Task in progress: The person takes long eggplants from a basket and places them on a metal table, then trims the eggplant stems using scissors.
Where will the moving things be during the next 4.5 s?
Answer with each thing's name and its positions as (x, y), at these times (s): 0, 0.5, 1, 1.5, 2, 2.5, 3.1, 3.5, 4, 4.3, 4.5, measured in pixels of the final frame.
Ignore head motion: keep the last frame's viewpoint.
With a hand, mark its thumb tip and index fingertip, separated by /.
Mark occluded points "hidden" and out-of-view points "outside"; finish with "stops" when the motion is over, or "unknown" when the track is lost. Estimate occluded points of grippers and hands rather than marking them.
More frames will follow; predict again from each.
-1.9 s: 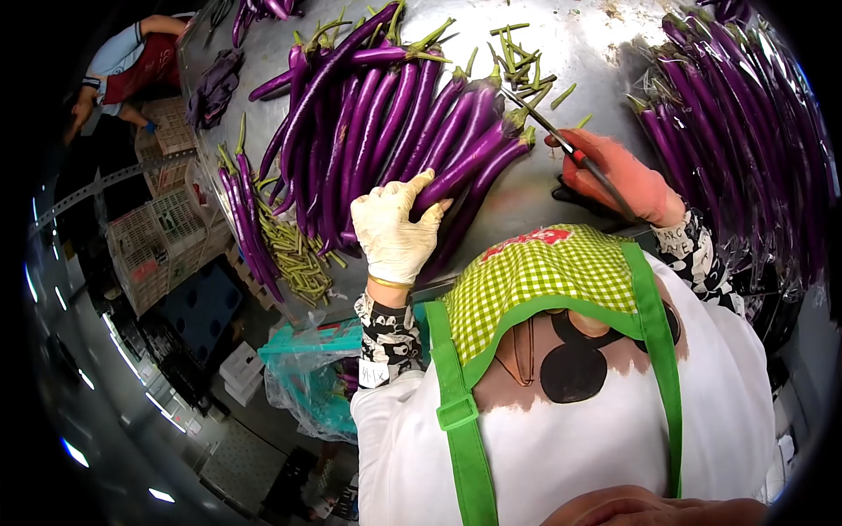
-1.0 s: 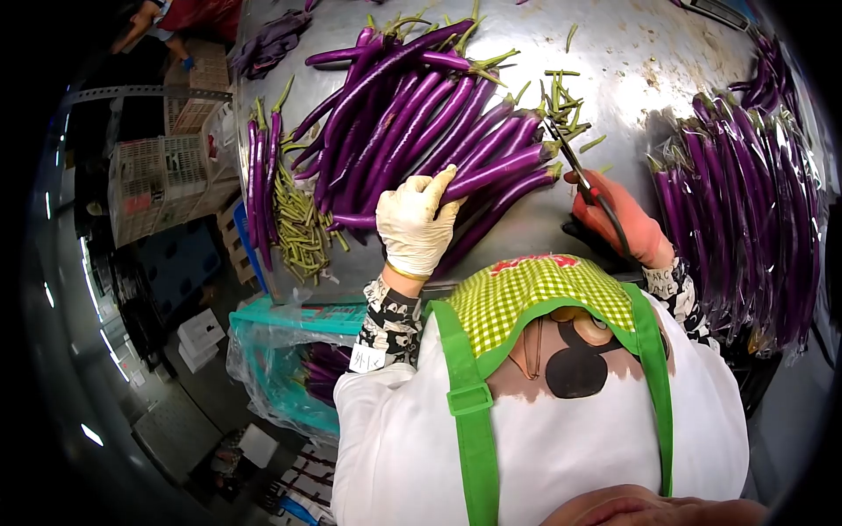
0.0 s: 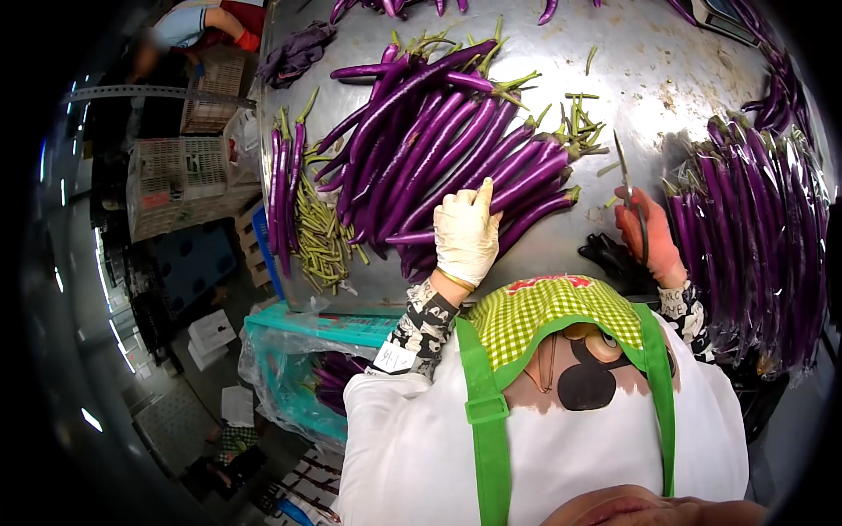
red and black scissors: (628, 192) (622, 196) (644, 173) (633, 199) (633, 199) (633, 199) (633, 199) (633, 199) (628, 190) (625, 185) (623, 182)
long purple eggplant: (493, 204) (500, 179) (505, 179) (503, 198) (516, 199) hidden hidden hidden hidden hidden hidden
bunch of long eggplants: (507, 200) (507, 200) (506, 206) (506, 226) (515, 223) (564, 154) outside outside outside stops
left hand: (497, 214)/(488, 182) (517, 211)/(499, 172) (508, 213)/(453, 159) (490, 229)/(470, 200) (501, 248)/(506, 227) (554, 185)/(553, 144) outside outside (509, 5)/outside (427, 126)/(389, 73) (411, 141)/(369, 98)
right hand: (616, 211)/(614, 199) (614, 217)/(615, 194) (631, 208)/(648, 178) (604, 250)/(615, 228) (532, 279)/(514, 265) (555, 205)/(567, 153) outside outside outside (596, 133)/(607, 105) (621, 210)/(636, 178)

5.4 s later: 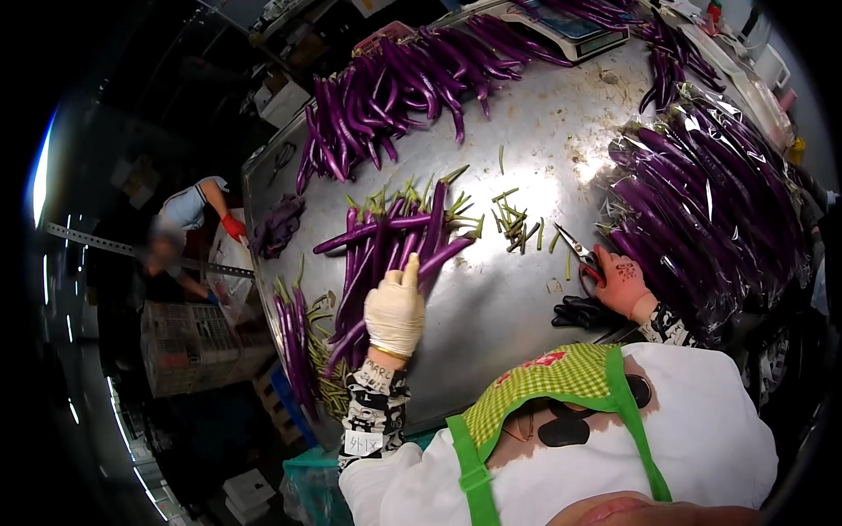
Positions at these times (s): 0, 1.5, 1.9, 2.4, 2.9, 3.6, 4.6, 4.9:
red and black scissors: (585, 258) (567, 283) (552, 300) (540, 292) (542, 292) (559, 296) (562, 290) (563, 280)
pair of long eggplants: (414, 263) (447, 312) (448, 339) (457, 346) (464, 351) (482, 343) stops
pair of curved eggplants: hidden (417, 291) (417, 291) (417, 291) (417, 291) (417, 291) (444, 330) (445, 327)
left hand: (411, 286)/(412, 253) (443, 311)/(479, 293) (453, 343)/(474, 322) (460, 355)/(484, 339) (473, 361)/(488, 342) (460, 313)/(437, 292) (455, 335)/(450, 322) (456, 332)/(451, 317)
right hand: (597, 283)/(598, 249) (558, 301)/(547, 287) (544, 319)/(536, 299) (536, 310)/(530, 306) (541, 307)/(532, 304) (559, 311)/(555, 310) (563, 309)/(554, 298) (563, 303)/(557, 289)

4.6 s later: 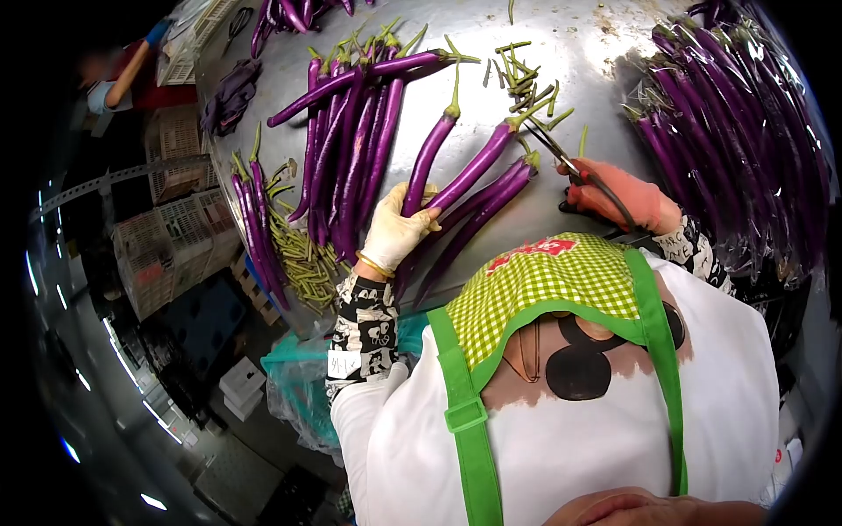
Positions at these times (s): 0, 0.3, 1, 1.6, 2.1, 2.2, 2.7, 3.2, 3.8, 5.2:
red and black scissors: (575, 171) (575, 159) (573, 158) (567, 160) (570, 158) (571, 157) (572, 160) (577, 161) (552, 143) (578, 145)
pair of curved eggplants: (424, 204) (425, 201) (433, 213) (468, 225) (446, 207) (446, 207) (446, 207) (446, 207) (446, 207) hidden
pair of slender eggplants: (351, 78) (351, 78) (351, 78) (351, 78) (345, 82) (346, 81) (325, 99) (372, 117) (393, 188) (456, 187)
left hand: (437, 209)/(432, 191) (440, 206)/(433, 186) (447, 217)/(439, 196) (487, 226)/(474, 197) (362, 112)/(341, 102) (363, 107)/(346, 99) (341, 73)/(331, 46) (397, 96)/(401, 68) (421, 153)/(422, 126) (476, 180)/(440, 144)
right hand: (578, 196)/(566, 179) (577, 188)/(568, 168) (575, 183)/(565, 173) (567, 175)/(566, 164) (573, 178)/(571, 160) (572, 180)/(571, 161) (572, 179)/(571, 157) (573, 188)/(562, 157) (534, 167)/(523, 159) (571, 165)/(558, 154)

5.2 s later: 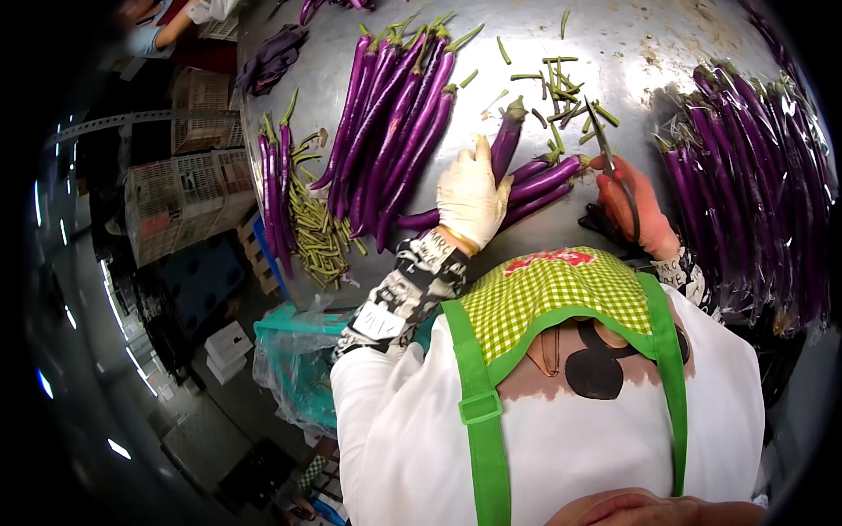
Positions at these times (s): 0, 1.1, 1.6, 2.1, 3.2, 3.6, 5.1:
red and black scissors: (609, 164) (605, 166) (597, 164) (589, 162) (597, 157) (597, 142) (599, 130)
pair of slender eggplants: (484, 184) (501, 211) (501, 211) (501, 211) (501, 211) hidden hidden
dark purple eggplant: (414, 164) (421, 170) (446, 174) (479, 180) (485, 170) (485, 170) hidden
light purple eggplant: (428, 112) (428, 112) (428, 112) (428, 112) (463, 127) (477, 155) (497, 182)
long purple eggplant: hidden hidden hidden (392, 132) (392, 132) (392, 132) (467, 151)
left hand: (506, 181)/(478, 140) (423, 177)/(417, 159) (462, 165)/(464, 141) (484, 190)/(484, 149) (461, 143)/(459, 112) (473, 166)/(490, 130) (439, 185)/(440, 154)
right hand: (599, 182)/(589, 170) (596, 187)/(589, 165) (593, 185)/(585, 157) (578, 180)/(572, 151) (592, 183)/(588, 161) (591, 162)/(582, 136) (586, 148)/(570, 116)

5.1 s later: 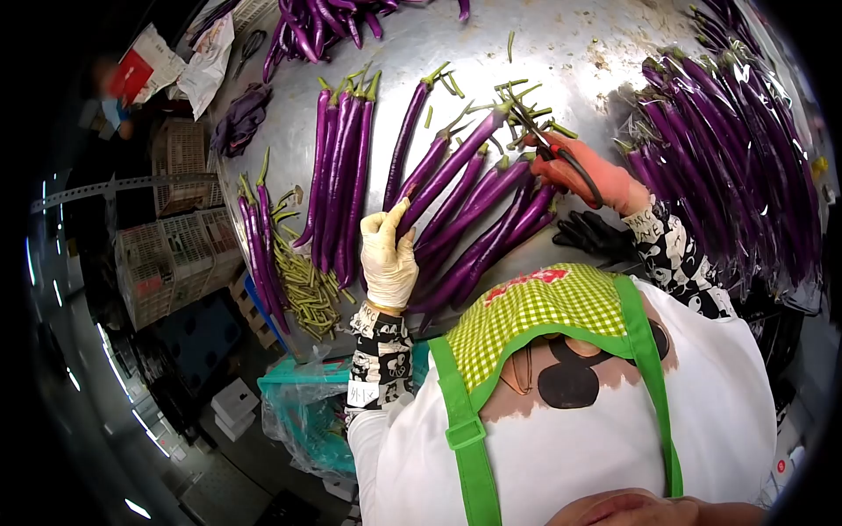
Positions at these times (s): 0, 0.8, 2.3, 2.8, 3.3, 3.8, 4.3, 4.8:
red and black scissors: (553, 149) (576, 165) (550, 154) (561, 167) (546, 154) (554, 161) (567, 159) (565, 164)
long purple eggplant: (432, 192) (451, 193) (451, 193) (451, 193) (451, 193) hidden hidden hidden
wavy purple eggplant: (414, 184) (394, 194) (454, 196) (388, 153) (404, 181) (417, 197) (419, 187) (419, 187)
thin dark eggplant: (400, 147) (400, 147) (400, 147) (403, 139) (432, 190) (436, 215) stops
left hand: (410, 229)/(405, 201) (394, 204)/(385, 188) (450, 207)/(465, 200) (406, 161)/(382, 151) (424, 205)/(432, 200) (429, 222)/(444, 216) (422, 182)/(387, 158) (380, 194)/(358, 178)
right hand: (542, 170)/(523, 140) (570, 184)/(566, 174) (541, 178)/(529, 155) (557, 184)/(556, 165) (542, 179)/(524, 151) (550, 185)/(534, 171) (567, 179)/(563, 165) (564, 184)/(562, 163)

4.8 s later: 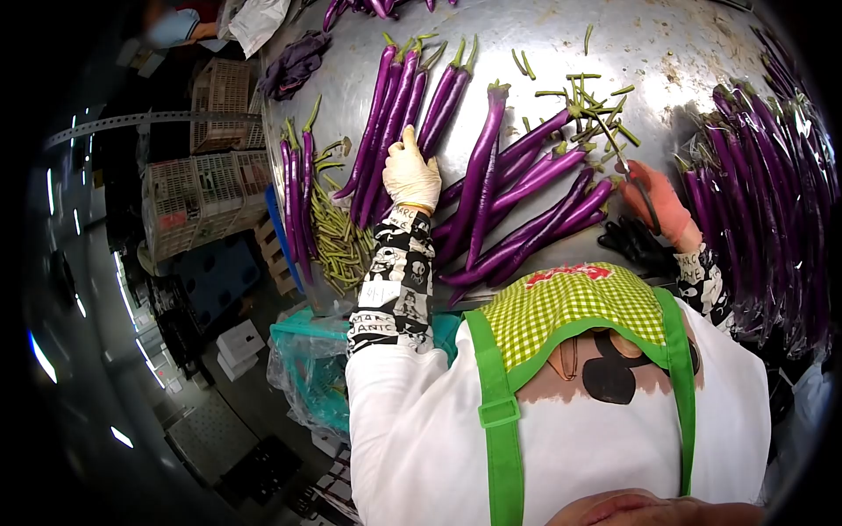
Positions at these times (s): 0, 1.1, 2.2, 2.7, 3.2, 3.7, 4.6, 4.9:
red and black scissors: (625, 168) (621, 171) (622, 174) (616, 169) (625, 179) (622, 169) (628, 169) (607, 173)
pair of long eggplants: (426, 145) (472, 170) (487, 212) (492, 224) (502, 227) (483, 213) (518, 213) (518, 213)
pair of purple eggplants: (384, 138) (384, 138) (384, 138) (384, 138) (384, 138) (384, 138) (416, 152) (449, 179)
left hand: (434, 159)/(413, 139) (460, 193)/(455, 176) (469, 232)/(484, 221) (477, 244)/(497, 230) (486, 240)/(511, 235) (499, 224)/(491, 190) (426, 177)/(404, 155) (457, 217)/(441, 176)
right hand: (621, 187)/(622, 166) (615, 197)/(603, 161) (620, 203)/(607, 188) (612, 194)/(597, 177) (618, 197)/(610, 185) (622, 190)/(613, 183) (624, 192)/(612, 170) (600, 204)/(588, 168)

